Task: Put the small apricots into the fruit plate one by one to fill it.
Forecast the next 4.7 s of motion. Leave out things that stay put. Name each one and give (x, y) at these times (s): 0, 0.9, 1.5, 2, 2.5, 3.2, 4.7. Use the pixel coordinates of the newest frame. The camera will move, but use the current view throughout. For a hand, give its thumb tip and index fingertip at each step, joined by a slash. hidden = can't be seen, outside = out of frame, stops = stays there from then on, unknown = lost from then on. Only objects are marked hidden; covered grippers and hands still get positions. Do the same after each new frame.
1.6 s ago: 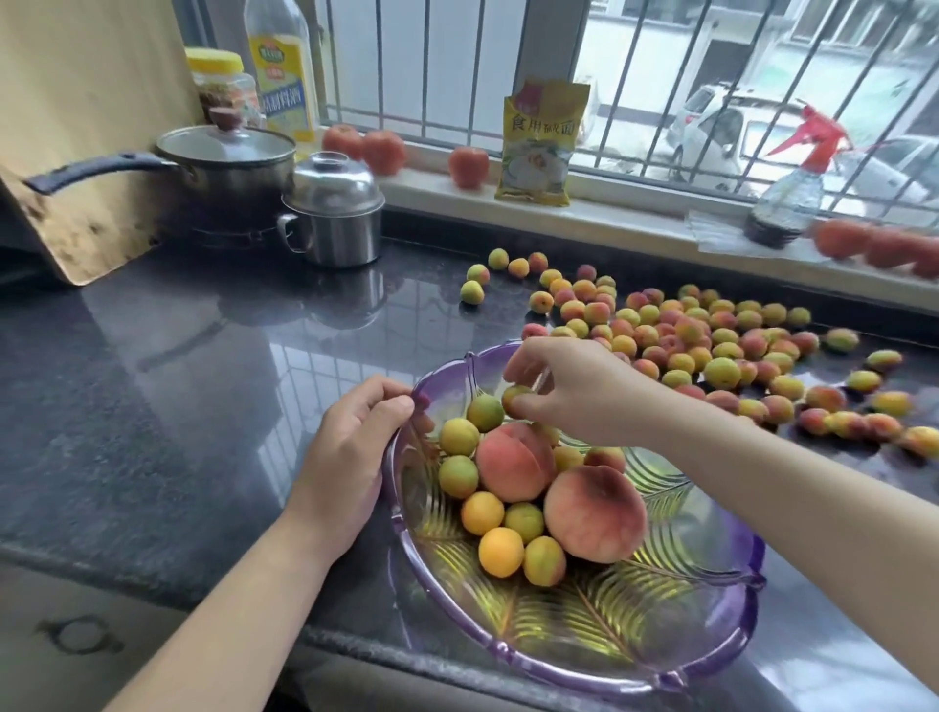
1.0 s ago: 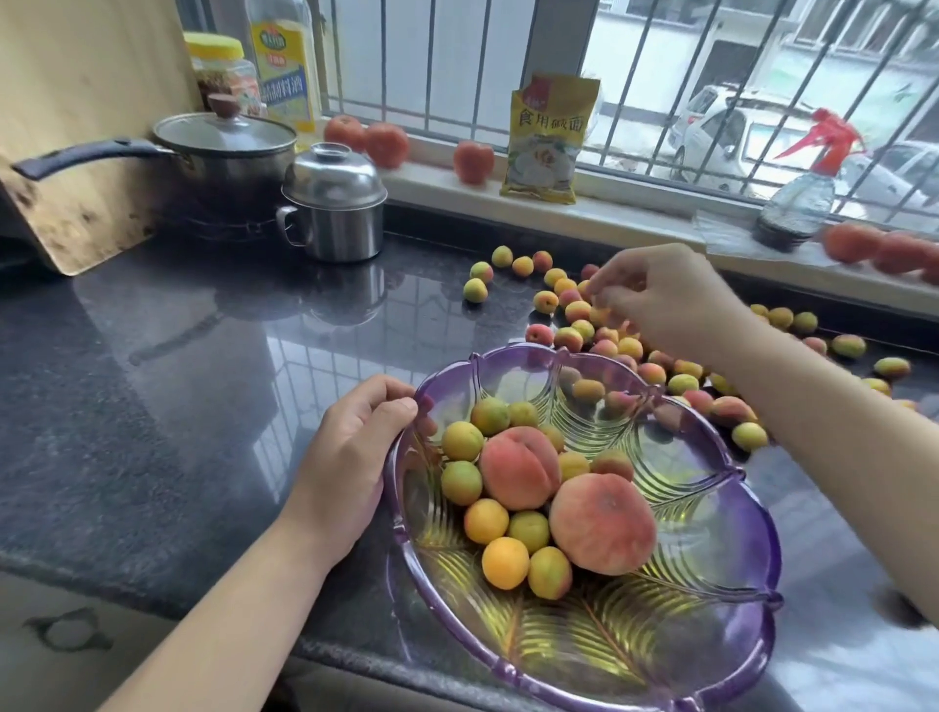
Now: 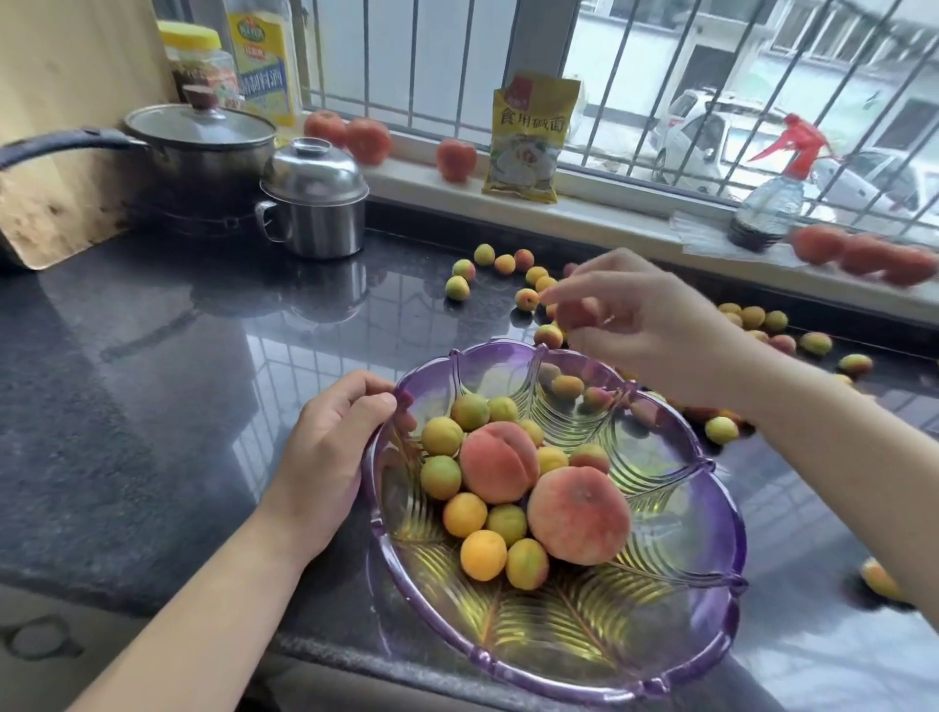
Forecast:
purple glass fruit plate: (555, 521) (552, 521) (554, 519) (553, 522) (544, 514) (545, 516) (491, 479)
small yellow blushed apricot: (574, 314) (570, 437) stops
small green-red apricot: (549, 336) (549, 336) (549, 336) (571, 274) (648, 470) (457, 360) (457, 360)
left hand: (391, 397)/(409, 407) (389, 398)/(412, 408) (390, 399)/(412, 407) (388, 398)/(410, 406) (391, 400)/(409, 405) (383, 397)/(409, 407) (338, 421)/(353, 350)
right hand: (567, 329)/(537, 301) (560, 426)/(533, 415) (576, 333)/(534, 321) (571, 295)/(547, 257) (653, 493)/(622, 460) (648, 444)/(633, 427) (573, 294)/(559, 277)

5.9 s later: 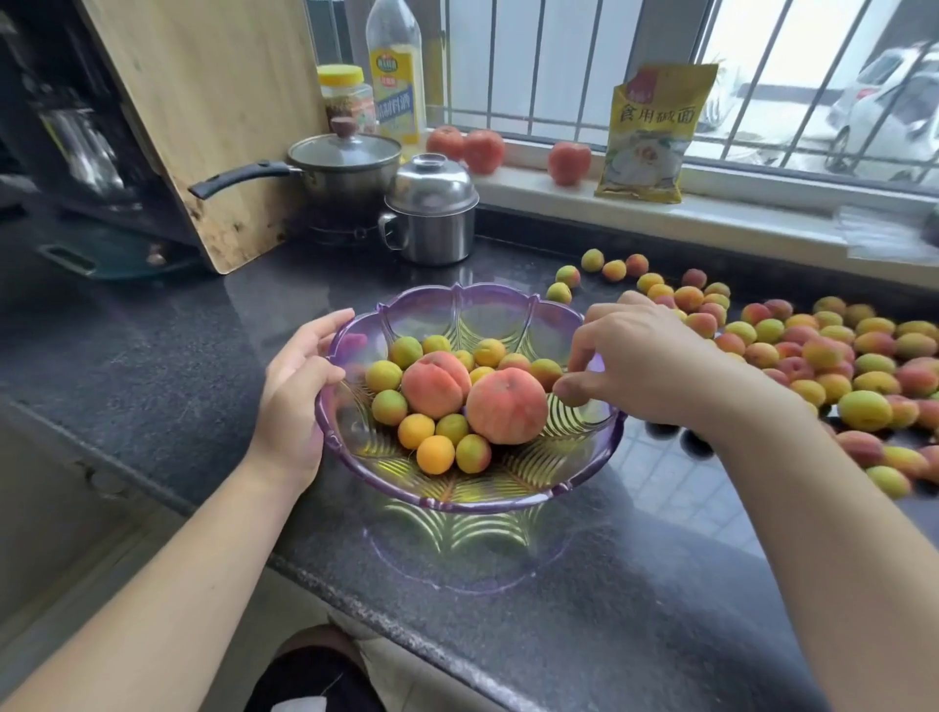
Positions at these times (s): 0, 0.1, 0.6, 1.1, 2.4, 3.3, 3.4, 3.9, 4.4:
purple glass fruit plate: (469, 398) (469, 399) (475, 394) (482, 391) (493, 403) stops
small orange-red apricot: hidden hidden hidden (670, 406) (582, 399) stops
small green apricot: hidden hidden hidden (656, 385) hidden (645, 376) (646, 374) (638, 342) (597, 426)
left hand: (337, 368)/(355, 317) (339, 368)/(356, 318) (351, 378)/(352, 319) (364, 388)/(354, 329) (356, 388)/(370, 357) stops
right hand: (545, 382)/(570, 379) (550, 393)/(571, 388) (597, 359)/(581, 367) (677, 416)/(671, 388) (563, 403)/(586, 377) (642, 385)/(637, 369) (641, 383)/(637, 363) (622, 358)/(608, 311) (606, 424)/(585, 407)

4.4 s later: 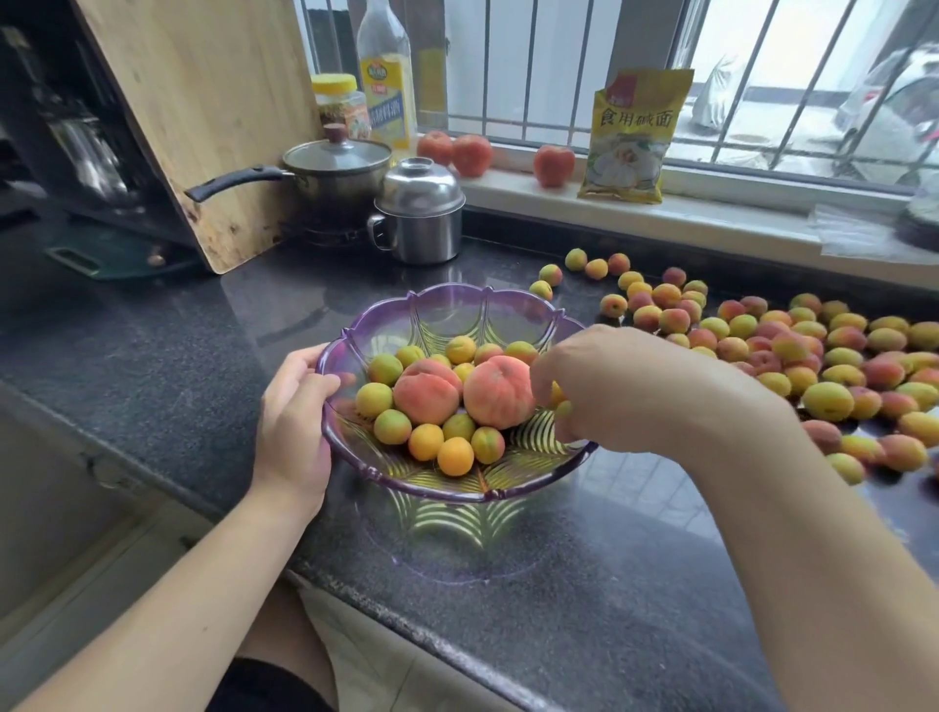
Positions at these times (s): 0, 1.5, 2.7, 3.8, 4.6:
small green apricot: (565, 415) (499, 441) stops
small red-green apricot: hidden hidden (521, 385) (524, 421) (524, 421)
right hand: (568, 411)/(550, 396) (738, 384)/(706, 371) (558, 395)/(550, 361) (759, 384)/(739, 373) (739, 408)/(740, 392)

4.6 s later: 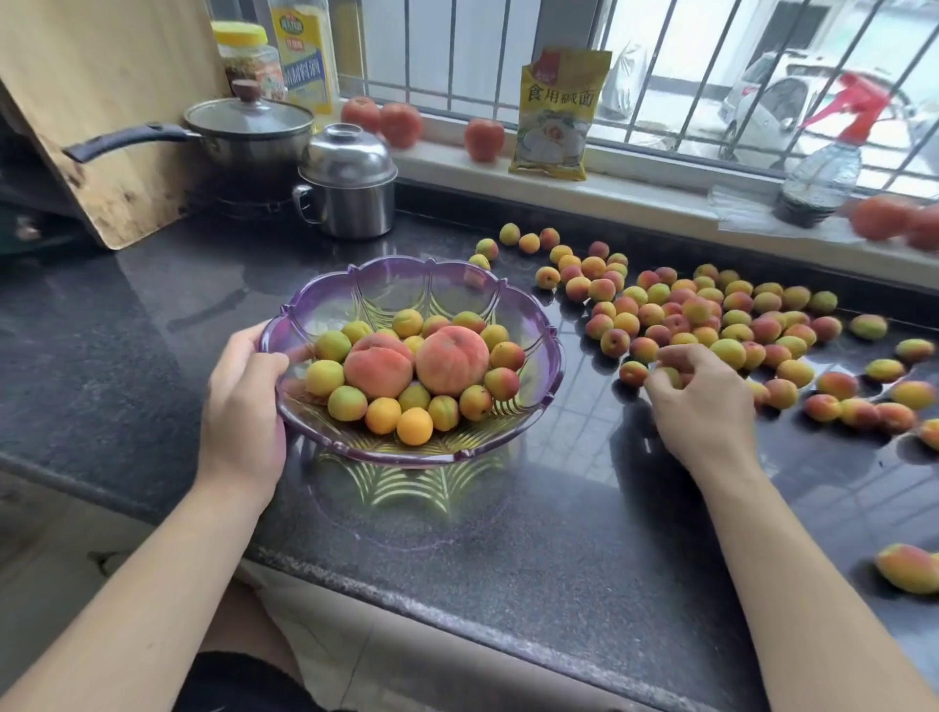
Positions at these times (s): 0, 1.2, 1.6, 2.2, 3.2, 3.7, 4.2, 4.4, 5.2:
purple glass fruit plate: (412, 361) (411, 363) (410, 364) (446, 361) (447, 371) stops
small yellow apricot: (668, 379) (449, 427) (449, 430) (517, 402) stops
small green apricot: hidden hidden hidden (707, 369) (592, 306) (537, 376) stops
left hand: (276, 355)/(298, 324) (276, 353)/(299, 320) (273, 349)/(297, 318) (349, 387)/(317, 356) (329, 316)/(349, 298) (332, 327)/(348, 295) stops
right hand: (661, 364)/(661, 351) (436, 432)/(427, 407) (433, 433)/(432, 403) (691, 351)/(680, 341) (600, 308)/(577, 282) (552, 374)/(525, 360) (586, 314)/(549, 307) (670, 293)/(637, 282) (607, 349)/(618, 341)

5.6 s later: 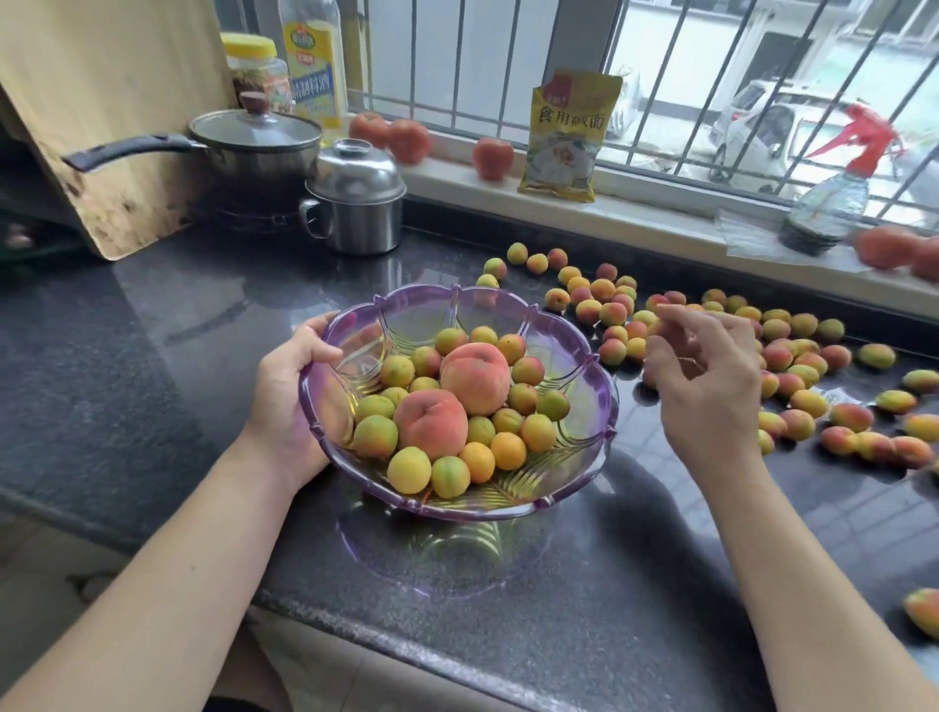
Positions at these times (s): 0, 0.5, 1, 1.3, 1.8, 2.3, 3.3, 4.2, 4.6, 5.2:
small dark red apricot: (668, 335) (556, 363) (561, 375) stops
small red-green apricot: hidden hidden hidden hidden (654, 377) (658, 376) (550, 329) (550, 348) stops
right hand: (656, 338)/(660, 307) (550, 370)/(538, 348) (550, 379)/(534, 363) (556, 367)/(533, 354) (672, 295)/(648, 289) (653, 376)/(669, 355) (539, 334)/(522, 324) (605, 261)/(581, 270) (620, 352)/(623, 341) (605, 352)/(613, 334)

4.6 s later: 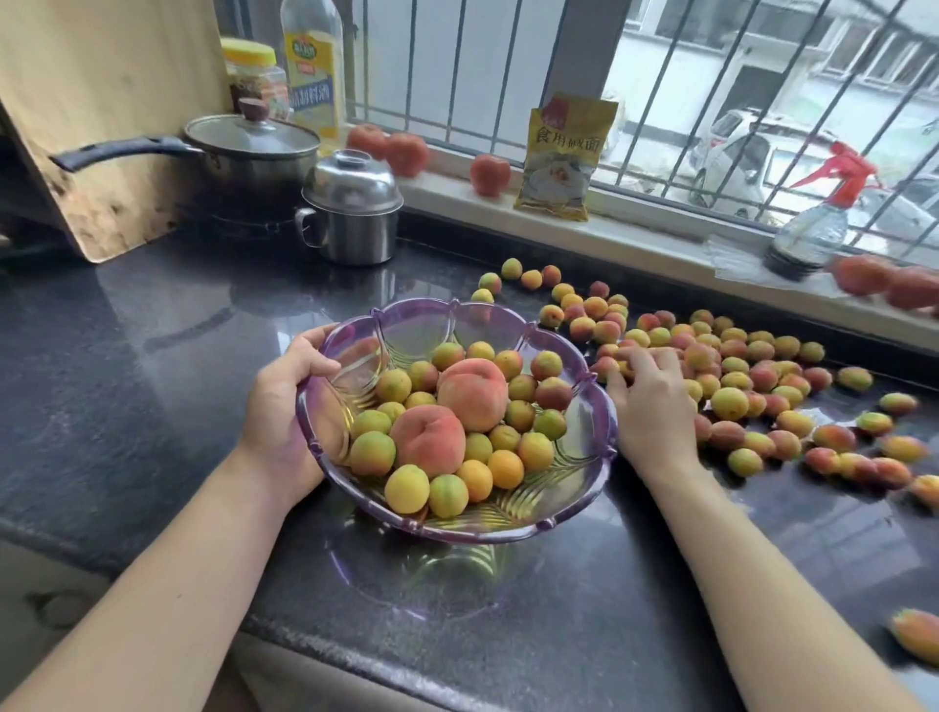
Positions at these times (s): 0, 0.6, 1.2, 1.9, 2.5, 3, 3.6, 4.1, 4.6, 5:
small green blushed apricot: (606, 368) (607, 363) (535, 293) (413, 345) stops
small red-yellow apricot: hidden hidden hidden hidden (630, 379) (632, 369) (426, 309) (385, 355) stops
right hand: (615, 370)/(618, 359) (600, 370)/(607, 352) (522, 308)/(518, 277) (411, 318)/(429, 313) (640, 380)/(646, 361) (627, 365)/(631, 347) (427, 318)/(415, 291) (405, 354)/(366, 351) (487, 265)/(460, 259) (488, 294)/(457, 294)

